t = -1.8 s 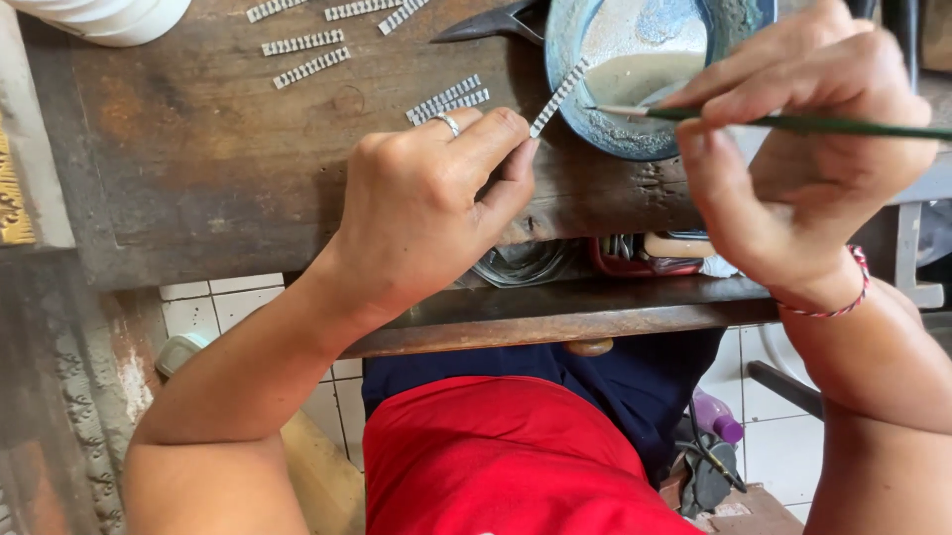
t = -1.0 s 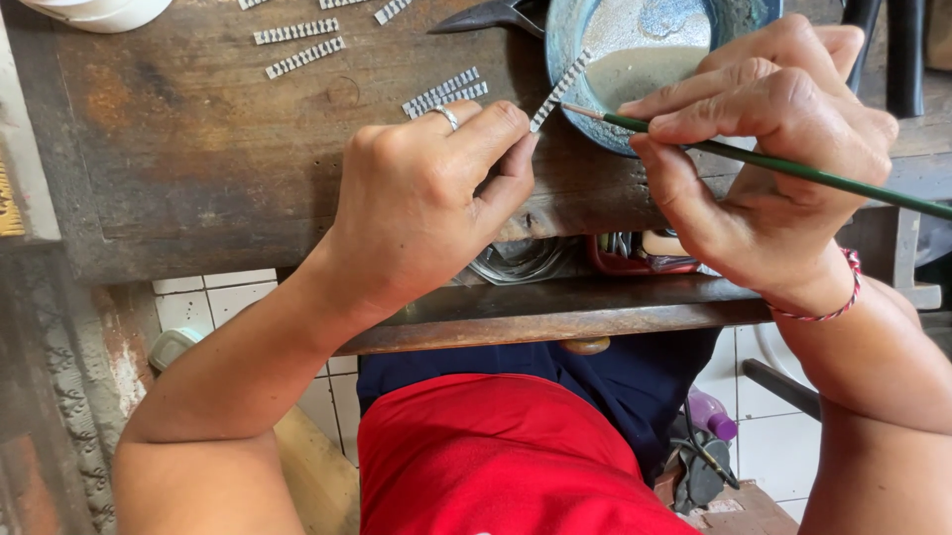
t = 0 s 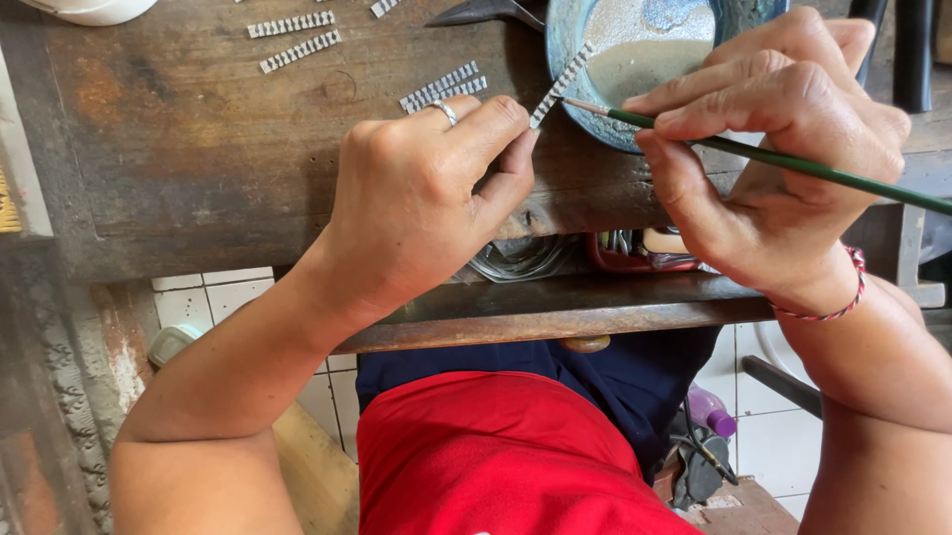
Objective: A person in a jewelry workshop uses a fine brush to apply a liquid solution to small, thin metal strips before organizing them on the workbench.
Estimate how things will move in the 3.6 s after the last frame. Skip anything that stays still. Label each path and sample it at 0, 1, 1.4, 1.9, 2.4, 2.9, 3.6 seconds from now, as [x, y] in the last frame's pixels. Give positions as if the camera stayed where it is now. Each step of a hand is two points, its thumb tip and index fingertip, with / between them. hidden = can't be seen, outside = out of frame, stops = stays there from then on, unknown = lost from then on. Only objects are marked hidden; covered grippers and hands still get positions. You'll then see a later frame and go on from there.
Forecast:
green fine-tipped paintbrush: [762, 155] [776, 147] [778, 147] [796, 111] [792, 116] [822, 67] [838, 86]
right hand: [650, 107]/[673, 129] [661, 106]/[687, 124] [665, 102]/[689, 122] [679, 84]/[732, 92] [669, 88]/[709, 103] [720, 54]/[813, 33] [738, 55]/[800, 59]

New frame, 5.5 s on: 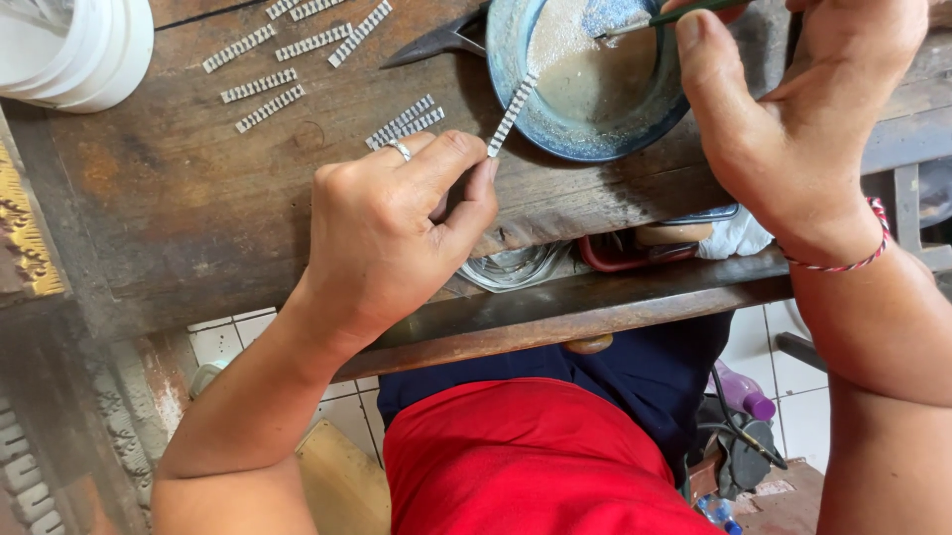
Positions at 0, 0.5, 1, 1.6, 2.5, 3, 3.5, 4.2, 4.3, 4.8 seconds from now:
green fine-tipped paintbrush: [721, 4] [745, 117] [733, 121] [729, 117] [731, 118] [735, 122] [729, 123] [727, 123] [728, 125] [720, 127]
right hand: outside/[708, 9] [645, 92]/[673, 104] [622, 91]/[646, 116] [616, 86]/[644, 112] [620, 89]/[648, 112] [616, 101]/[646, 118] [612, 92]/[635, 121] [615, 97]/[641, 119] [614, 102]/[644, 120] [607, 102]/[635, 123]

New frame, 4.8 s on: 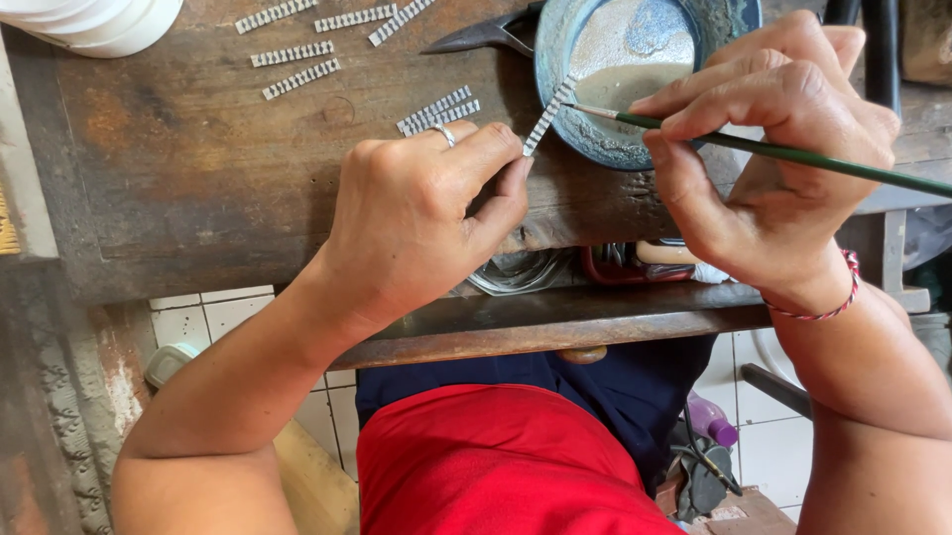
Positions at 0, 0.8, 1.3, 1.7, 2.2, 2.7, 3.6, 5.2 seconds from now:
green fine-tipped paintbrush: [765, 147] [786, 125] [763, 158] [760, 158] [760, 157] [758, 160] outside [770, 111]
thin notched silver strip: [549, 114] [550, 115] [550, 118] [550, 116] [551, 115] [551, 115] [562, 110] [287, 95]
left hand: [508, 154]/[499, 177] [507, 154]/[503, 171] [505, 156]/[500, 168] [505, 155]/[501, 169] [507, 154]/[503, 167] [506, 153]/[503, 167] [514, 157]/[517, 169] [166, 126]/[216, 124]
right hand: [656, 111]/[680, 135] [693, 108]/[759, 95] [643, 121]/[679, 146] [641, 120]/[671, 147] [644, 115]/[675, 144] [639, 120]/[671, 144] [816, 36]/outside [755, 111]/[727, 120]

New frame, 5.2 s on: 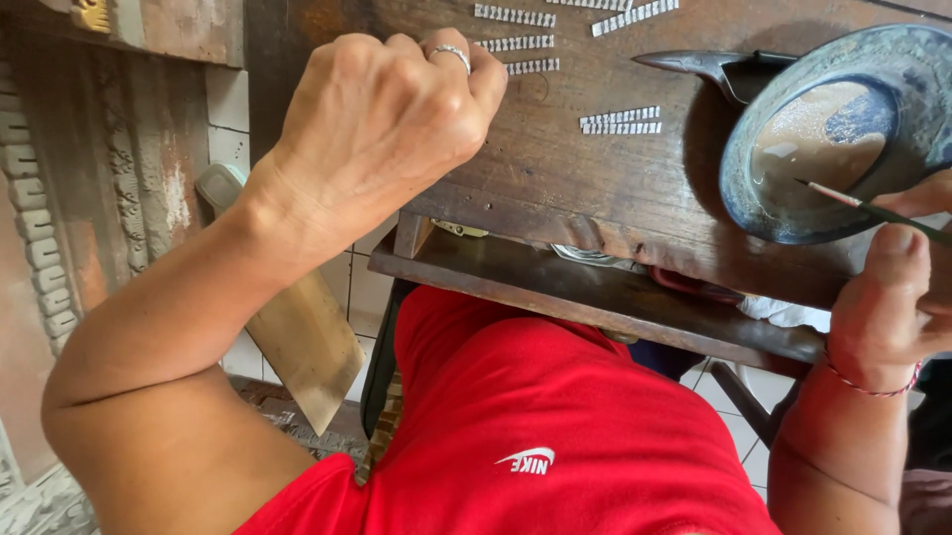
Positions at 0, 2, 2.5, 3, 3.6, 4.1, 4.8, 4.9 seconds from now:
green fine-tipped paintbrush: [915, 226] hidden [837, 231] [828, 234] [950, 271] [911, 281] [947, 260] [943, 260]
thin notched silver strip: [620, 129] [620, 129] [620, 129] [613, 144] [787, 226] [792, 241] [791, 210] [790, 212]
left hand: [402, 49]/[442, 60] [695, 221]/[687, 180] [659, 155]/[658, 134] [626, 150]/[645, 141] [804, 247]/[813, 196] [806, 252]/[810, 205] [769, 218]/[799, 191] [770, 216]/[798, 197]

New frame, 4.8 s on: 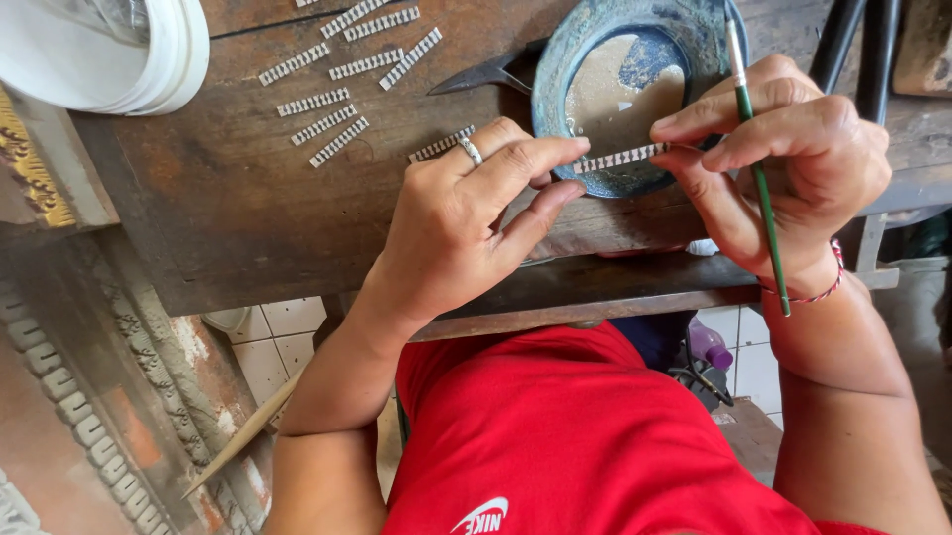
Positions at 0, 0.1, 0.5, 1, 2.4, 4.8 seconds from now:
green fine-tipped paintbrush: [754, 152] [749, 153] [750, 156] [752, 158] [711, 161] hidden
thin notched silver strip: [619, 158] [618, 159] [619, 154] [617, 152] [541, 228] [553, 262]
left hand: [575, 179]/[579, 148] [575, 178]/[581, 154] [576, 178]/[578, 162] [579, 175]/[578, 157] [490, 240]/[496, 231] [486, 227]/[489, 235]
right hand: [660, 144]/[721, 157] [657, 142]/[715, 155] [654, 134]/[704, 152] [653, 134]/[709, 150] [624, 179]/[678, 160] unknown

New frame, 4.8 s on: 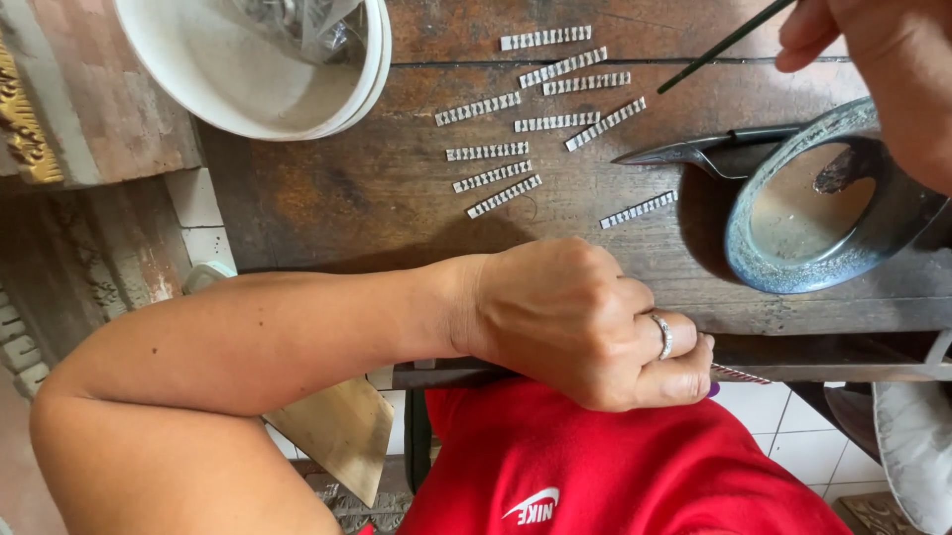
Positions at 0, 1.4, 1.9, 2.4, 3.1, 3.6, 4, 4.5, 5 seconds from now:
green fine-tipped paintbrush: hidden [755, 29] [932, 155] outside outside outside outside outside outside
thin notched silver strip: [732, 373] [724, 345] [791, 249] [837, 252] [767, 238] [772, 241] stops
left hand: [694, 342]/[686, 345] [680, 314]/[671, 328] [709, 233]/[738, 239] [782, 272]/[786, 257] [715, 251]/[720, 249] [714, 252]/[724, 249] [724, 255]/[729, 249] [720, 252]/[728, 255] [722, 252]/[733, 248]

